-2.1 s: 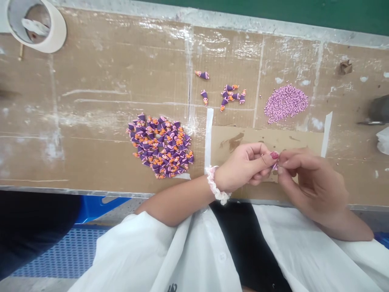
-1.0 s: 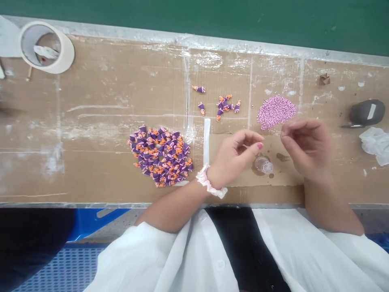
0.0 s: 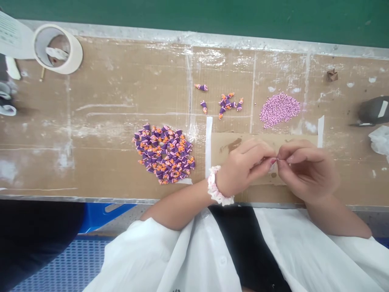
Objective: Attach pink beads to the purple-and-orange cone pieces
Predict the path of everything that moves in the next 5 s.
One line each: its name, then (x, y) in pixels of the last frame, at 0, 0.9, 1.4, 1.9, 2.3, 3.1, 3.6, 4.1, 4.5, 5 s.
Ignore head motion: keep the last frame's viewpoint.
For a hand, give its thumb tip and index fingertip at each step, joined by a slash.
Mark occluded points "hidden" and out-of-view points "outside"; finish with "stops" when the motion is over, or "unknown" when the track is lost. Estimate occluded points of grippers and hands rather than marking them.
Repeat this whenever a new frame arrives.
purple-and-orange cone piece: hidden hidden hidden hidden hidden (285, 165) (286, 171) (285, 172) (290, 173) (291, 174)
small pink bead: (277, 159) (266, 164) hidden hidden hidden (292, 171) (291, 175) (291, 177) (295, 177) (297, 178)
left hand: (275, 162)/(275, 164) (258, 141)/(260, 144) (222, 144)/(220, 142) (191, 147)/(187, 151) (194, 141)/(187, 149) (294, 163)/(283, 167) (301, 168)/(278, 172) (304, 173)/(279, 173) (309, 171)/(283, 173) (312, 170)/(285, 175)
right hand: (275, 162)/(288, 170) (272, 174)/(265, 171) unknown

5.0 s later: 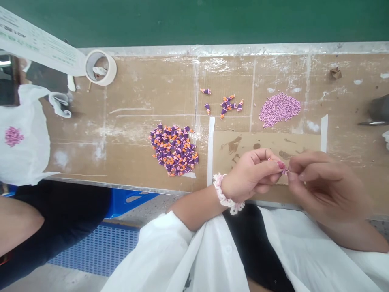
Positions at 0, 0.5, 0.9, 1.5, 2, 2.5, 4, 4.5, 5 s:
purple-and-orange cone piece: (281, 168) (283, 167) (282, 166) (233, 109) hidden hidden hidden hidden hidden
left hand: (298, 163)/(277, 169) (300, 168)/(278, 168) (301, 168)/(277, 166) (241, 109)/(234, 107) (236, 117)/(228, 101) (280, 146)/(280, 146) (300, 160)/(291, 154) (289, 161)/(291, 164) (300, 157)/(286, 161)
right hand: (291, 173)/(305, 186) (291, 174)/(305, 189) (289, 174)/(297, 189) (302, 121)/(297, 118) (295, 117)/(291, 121) (304, 133)/(304, 135) (295, 155)/(292, 159) (292, 157)/(293, 161) (298, 164)/(320, 170)

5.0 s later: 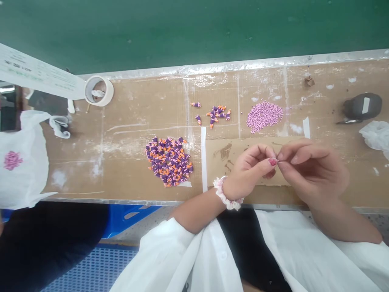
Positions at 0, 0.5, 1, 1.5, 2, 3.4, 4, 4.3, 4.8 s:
purple-and-orange cone piece: hidden hidden hidden hidden hidden (257, 152) (264, 162) (263, 161) (261, 160)
small pink bead: (278, 161) (281, 164) (278, 164) (255, 164) (255, 165) (275, 157) (268, 165) (268, 164) (265, 163)
left hand: (279, 158)/(271, 163) (282, 165)/(275, 166) (278, 167)/(275, 170) (228, 135)/(228, 135) (222, 131)/(226, 133) (267, 152)/(258, 160) (268, 158)/(259, 167) (270, 159)/(260, 166) (270, 161)/(259, 166)
right hand: (278, 165)/(295, 169) (281, 164)/(297, 165) (281, 167)/(292, 164) (262, 171)/(256, 174) (264, 171)/(257, 172) (277, 160)/(283, 156) (271, 168)/(276, 171) (271, 168)/(273, 174) (268, 167)/(264, 168)

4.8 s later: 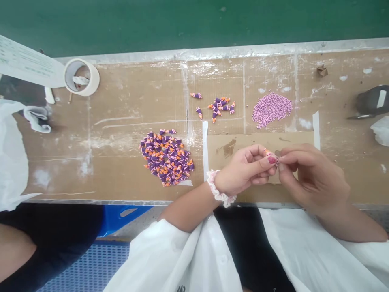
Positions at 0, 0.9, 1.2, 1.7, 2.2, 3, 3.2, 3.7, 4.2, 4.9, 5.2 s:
small pink bead: hidden hidden hidden (279, 158) (271, 157) (280, 165) (279, 166) (278, 165) (275, 165) (276, 166) (269, 162)
left hand: (287, 160)/(270, 165) (242, 125)/(238, 111) (257, 135)/(255, 130) (282, 158)/(280, 160) (274, 155)/(269, 165) (280, 165)/(278, 168) (280, 167)/(276, 169) (277, 164)/(273, 169) (273, 166)/(273, 171) (275, 169)/(271, 170) (251, 141)/(249, 148)
right hand: (280, 165)/(279, 167) (299, 104)/(298, 107) (308, 99)/(310, 103) (280, 157)/(280, 161) (270, 163)/(272, 157) (281, 167)/(290, 174) (278, 168)/(288, 171) (278, 167)/(292, 173) (276, 168)/(282, 167) (280, 170)/(286, 167) (276, 169)/(270, 168)

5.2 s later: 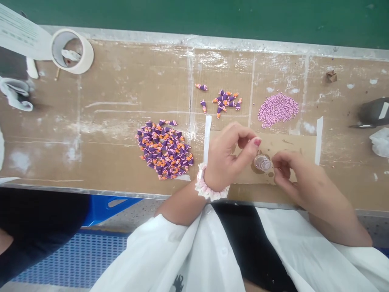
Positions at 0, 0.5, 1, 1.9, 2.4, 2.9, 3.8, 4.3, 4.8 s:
purple-and-orange cone piece: hidden hidden hidden hidden (252, 151) (284, 164) (285, 168) (292, 175) (274, 150)
small pink bead: (272, 163) hidden hidden hidden hidden (291, 167) (289, 170) (296, 176) hidden
left hand: (260, 140)/(256, 148) (252, 133)/(250, 140) (167, 138)/(171, 136) (185, 150)/(182, 157) (261, 157)/(249, 157) (295, 161)/(280, 163) (295, 172)/(279, 168) (292, 173)/(285, 171) (275, 146)/(269, 148)
right hand: (278, 171)/(273, 169) (269, 171)/(260, 166) (278, 171)/(275, 167) (285, 171)/(285, 166) (285, 170)/(296, 158) (291, 171)/(302, 166) (289, 175)/(296, 168) (295, 179)/(310, 171) (297, 151)/(303, 146)

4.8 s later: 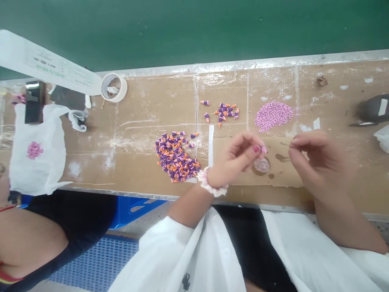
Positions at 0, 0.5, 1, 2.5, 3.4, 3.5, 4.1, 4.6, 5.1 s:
small pink bead: hidden hidden hidden (271, 161) (272, 161) (274, 162) (272, 162) (264, 163) (259, 163)
left hand: (262, 145)/(260, 148) (236, 125)/(230, 114) (249, 135)/(247, 133) (273, 161)/(266, 163) (273, 162)/(270, 164) (272, 163)/(272, 165) (272, 165)/(270, 166) (195, 139)/(196, 138) (194, 135)/(198, 142)
right hand: (289, 150)/(290, 145) (290, 126)/(287, 124) (287, 123)/(288, 124) (272, 166)/(279, 176) (274, 165)/(279, 174) (274, 167)/(280, 171) (275, 167)/(278, 156) (281, 163)/(278, 157) (268, 173)/(257, 167)

